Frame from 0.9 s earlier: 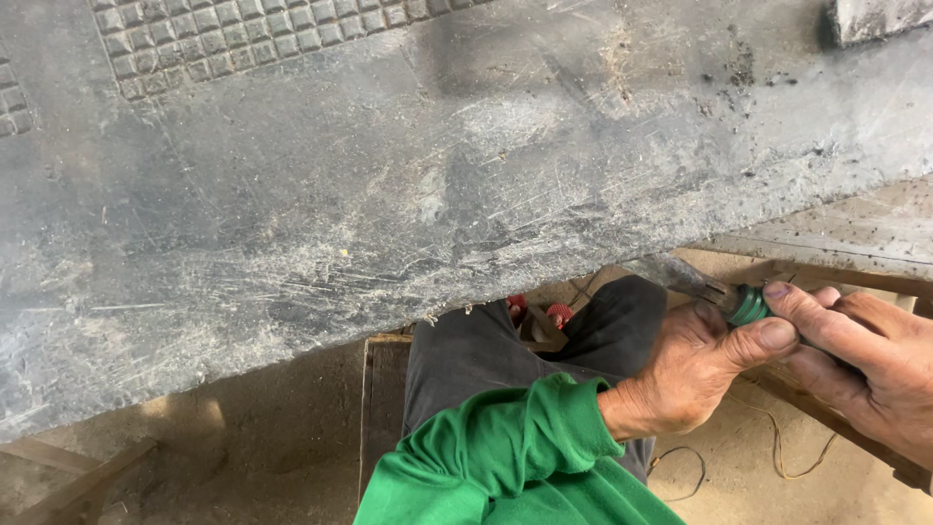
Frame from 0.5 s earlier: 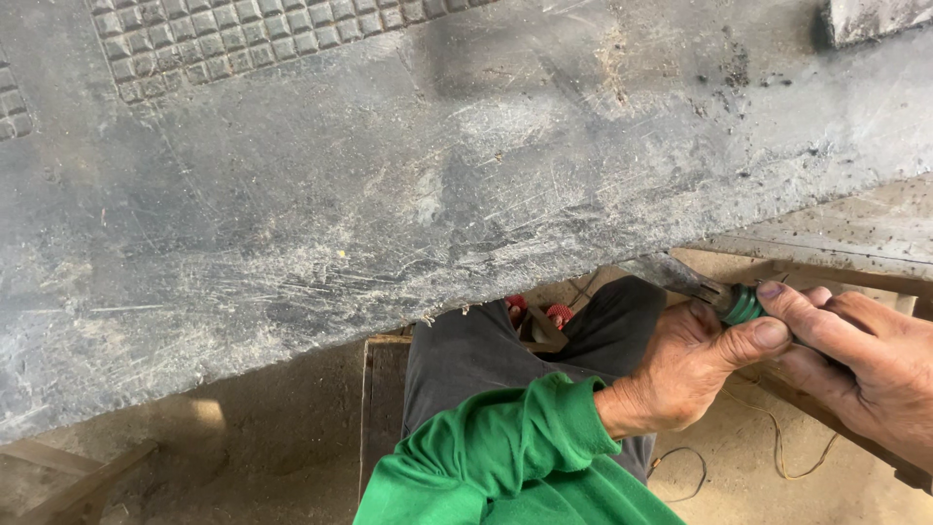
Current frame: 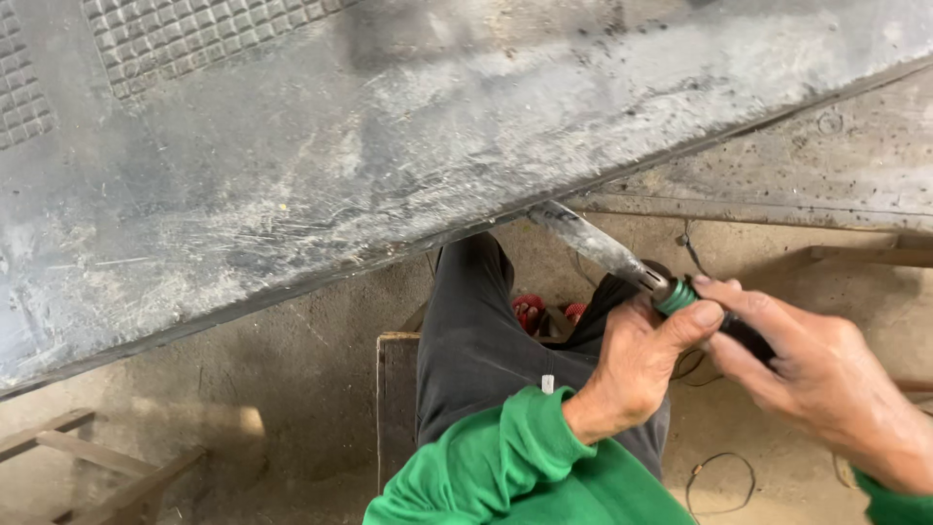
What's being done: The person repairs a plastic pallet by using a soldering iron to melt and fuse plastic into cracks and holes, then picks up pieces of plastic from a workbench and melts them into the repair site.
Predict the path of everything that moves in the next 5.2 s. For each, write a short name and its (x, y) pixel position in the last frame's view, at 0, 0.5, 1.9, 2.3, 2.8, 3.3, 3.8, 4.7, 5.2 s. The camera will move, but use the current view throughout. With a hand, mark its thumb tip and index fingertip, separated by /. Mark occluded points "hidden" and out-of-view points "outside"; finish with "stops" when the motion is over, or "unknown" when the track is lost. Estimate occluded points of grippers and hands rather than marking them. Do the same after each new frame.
soldering iron with green and black handle: (665, 292) (712, 292) (747, 210) (741, 198) (724, 218) (734, 223) (748, 244) (739, 251) (734, 251)
left hand: (710, 309)/(728, 296) (730, 316)/(772, 309) (741, 213)/(824, 246) (725, 229)/(811, 254) (720, 221)/(812, 261) (749, 233)/(818, 264) (777, 252)/(835, 278) (763, 259)/(818, 284) (756, 260)/(814, 287)
right hand: (715, 342)/(712, 282) (729, 376)/(748, 296) (781, 281)/(782, 196) (777, 277)/(776, 189) (759, 296)/(757, 207) (772, 302)/(774, 220) (781, 324)/(787, 243) (767, 322)/(772, 247) (761, 326)/(763, 238)

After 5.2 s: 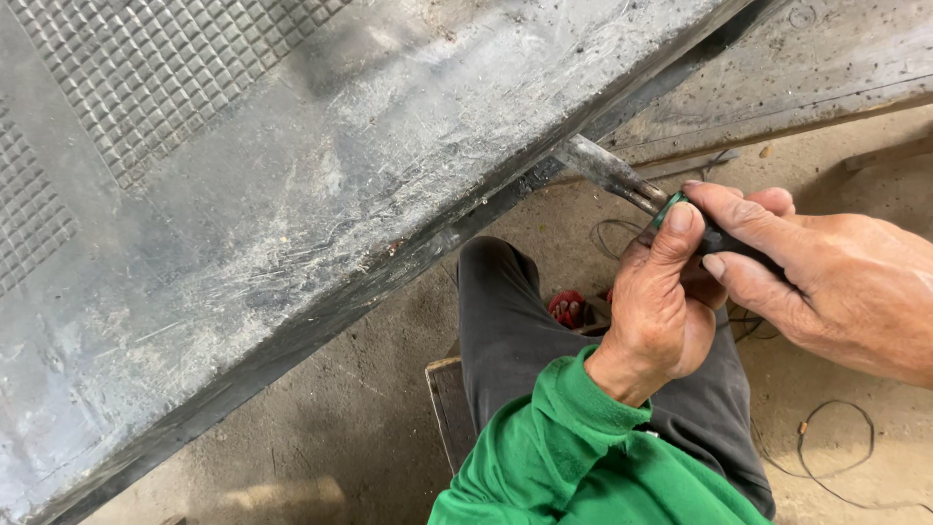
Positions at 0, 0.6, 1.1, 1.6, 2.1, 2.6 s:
soldering iron with green and black handle: (665, 206) (668, 207) (668, 205) (667, 204) (662, 205) (673, 238)
left hand: (677, 211)/(744, 217) (679, 212)/(743, 220) (680, 211)/(741, 218) (681, 211)/(743, 220) (675, 210)/(735, 215) (700, 251)/(734, 244)
right hand: (716, 266)/(695, 183) (715, 270)/(692, 186) (724, 261)/(702, 186) (718, 263)/(699, 184) (719, 263)/(697, 184) (715, 304)/(709, 230)

